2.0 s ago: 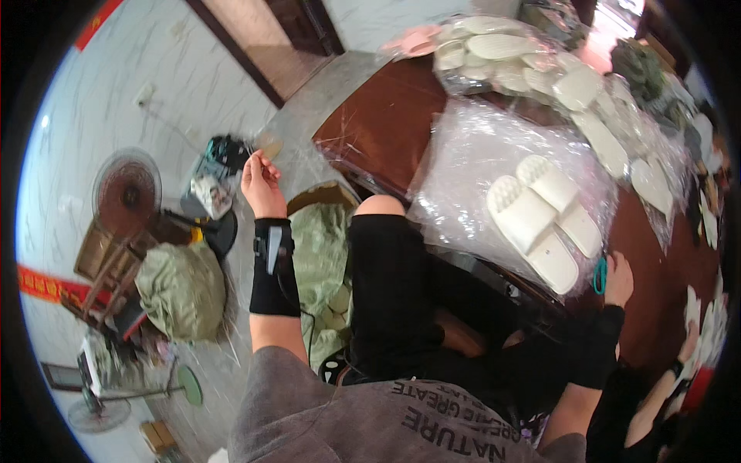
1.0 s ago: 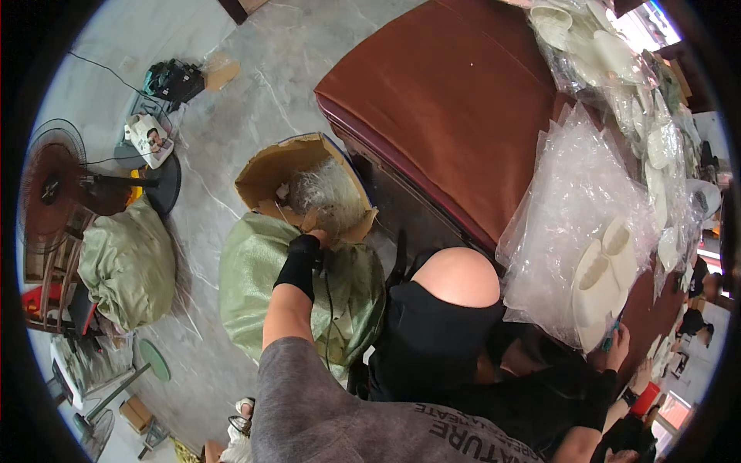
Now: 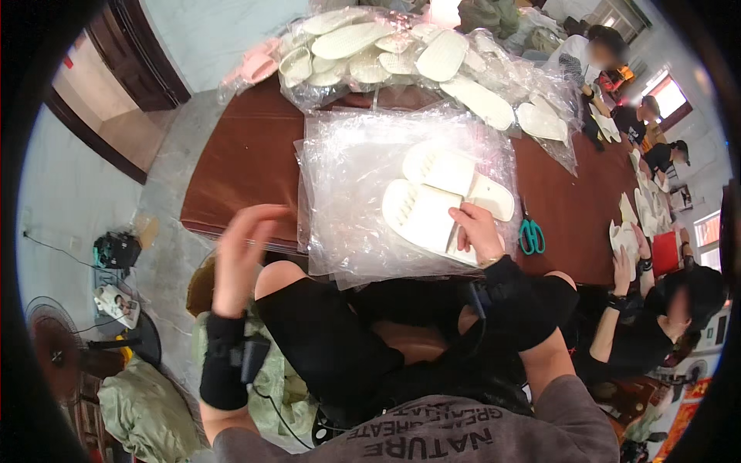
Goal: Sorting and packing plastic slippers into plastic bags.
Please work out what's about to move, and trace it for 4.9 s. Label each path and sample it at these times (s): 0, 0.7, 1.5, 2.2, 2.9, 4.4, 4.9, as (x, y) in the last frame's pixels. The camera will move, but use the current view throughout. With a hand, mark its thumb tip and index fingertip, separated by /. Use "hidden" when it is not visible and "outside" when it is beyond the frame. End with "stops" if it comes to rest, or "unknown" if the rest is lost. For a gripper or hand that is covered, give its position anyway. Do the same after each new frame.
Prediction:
white slipper: (434, 223) (504, 226) (508, 209) (587, 195) stops
white slipper: (457, 181) (457, 181) (495, 169) (587, 188) stops
pair of white slippers: hidden hidden hidden hidden (290, 356) (280, 375) (214, 381)
clear plastic slipper bag: hidden hidden hidden hidden (290, 356) (278, 378) (225, 398)
left hand: (270, 224)/(278, 214) (402, 206)/(404, 179) (396, 208)/(388, 179) (392, 189)/(387, 171) (256, 363)/(242, 359) (258, 385)/(253, 382) (179, 430)/(175, 418)
right hand: (456, 212)/(453, 217) (521, 235)/(528, 232) (535, 174)/(530, 180) (458, 249)/(455, 214) (464, 244)/(459, 210) (456, 244)/(453, 213) (445, 246)/(446, 213)

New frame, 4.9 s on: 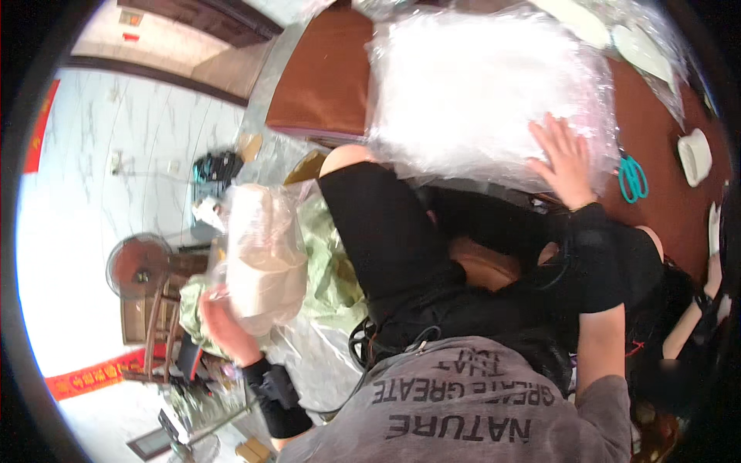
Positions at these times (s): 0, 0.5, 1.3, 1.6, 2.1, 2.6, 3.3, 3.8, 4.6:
pair of white slippers: (265, 257) (496, 112) stops
clear plastic slipper bag: (269, 272) (499, 98) (515, 115) (512, 120) (517, 121) (501, 122) (504, 125) (532, 110) (508, 115)
left hand: (217, 295)/(219, 285) (369, 40)/(367, 28) (437, 101)/(424, 75) unknown
right hand: (533, 163)/(536, 125) (524, 164)/(533, 135) (578, 83)/(573, 87) (564, 102)/(568, 113) (613, 92)/(609, 85) (587, 97)/(573, 93) (564, 95)/(559, 90) (572, 98)/(570, 101) (553, 107)/(557, 100)

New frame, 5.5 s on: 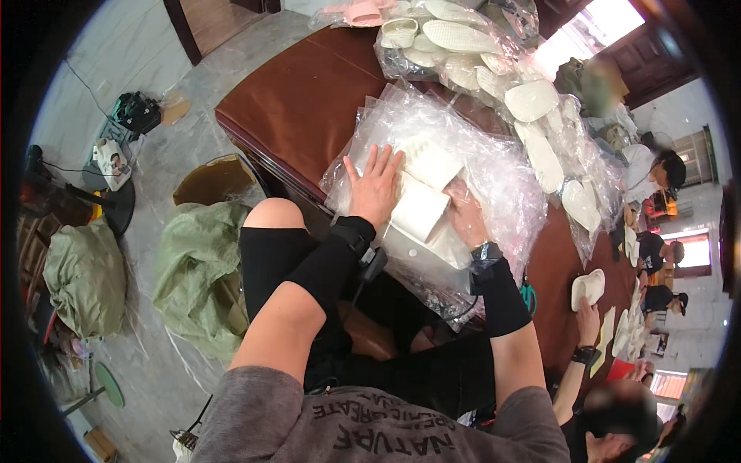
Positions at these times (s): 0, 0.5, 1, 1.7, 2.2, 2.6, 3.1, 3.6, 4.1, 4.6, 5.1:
pair of white slippers: (426, 194) (520, 243) (406, 200) (580, 280) stops
clear plastic slipper bag: (417, 220) (417, 224) (436, 201) stops
pair of white slippers: hidden hidden hidden hidden hidden hidden hidden (219, 327) (200, 296) (465, 253) (454, 263)
clear plastic slipper bag: hidden hidden hidden hidden hidden hidden hidden (217, 327) (193, 298) (468, 238) (452, 258)
empty clear plastic bag: hidden hidden hidden hidden hidden hidden hidden hidden (205, 411) (467, 460) (598, 406)
left hand: (394, 176)/(400, 153) (391, 175)/(398, 154) (393, 183)/(388, 149) (387, 177)/(389, 151) (290, 133)/(296, 135) (234, 330)/(234, 324) (247, 320)/(237, 311) (213, 315)/(209, 312) (139, 286)/(135, 277) (507, 194)/(511, 180) (483, 238)/(495, 224)
right hand: (447, 204)/(440, 186) (542, 256)/(541, 242) (438, 231)/(439, 214) (558, 243)/(579, 226) (453, 253)/(464, 222) (450, 254)/(460, 222) (448, 251)/(453, 220) (448, 251)/(457, 220) (430, 250)/(443, 219) (425, 251)/(439, 221) (443, 232)/(444, 210)

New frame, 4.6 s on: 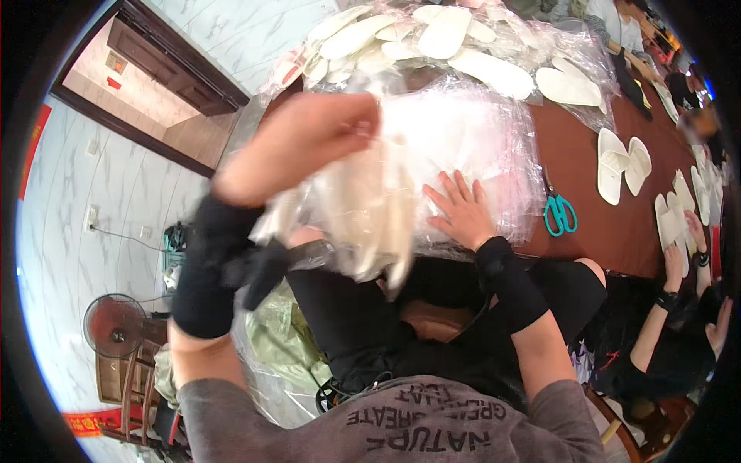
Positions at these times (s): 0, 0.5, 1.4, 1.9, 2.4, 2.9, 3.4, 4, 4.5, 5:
pair of white slippers: (368, 203) (455, 216) (455, 205) (448, 209) (448, 208) (442, 194) (437, 181) (430, 177) (425, 167) (479, 179)
clear plastic slipper bag: (361, 191) (451, 213) (453, 206) (446, 212) (443, 212) (429, 185) (424, 171) (414, 177) (427, 181) (468, 188)
empty clear plastic bag: (272, 347) (276, 239) (244, 284) (187, 172) (215, 297) stops
left hand: (368, 139)/(363, 127) (453, 180)/(452, 161) (236, 283)/(231, 267) (287, 154)/(292, 128) (406, 246)/(403, 237) (347, 128)/(347, 120) (327, 123)/(348, 114) (296, 174)/(313, 165) (362, 179)/(357, 174) (370, 204)/(370, 174)
right hand: (432, 221)/(428, 189) (436, 196)/(434, 177) (373, 242)/(370, 217) (418, 220)/(420, 192) (446, 220)/(451, 192) (447, 217)/(451, 194) (446, 212)/(451, 191) (446, 210)/(449, 186) (450, 175)/(448, 147) (557, 168)/(549, 158)

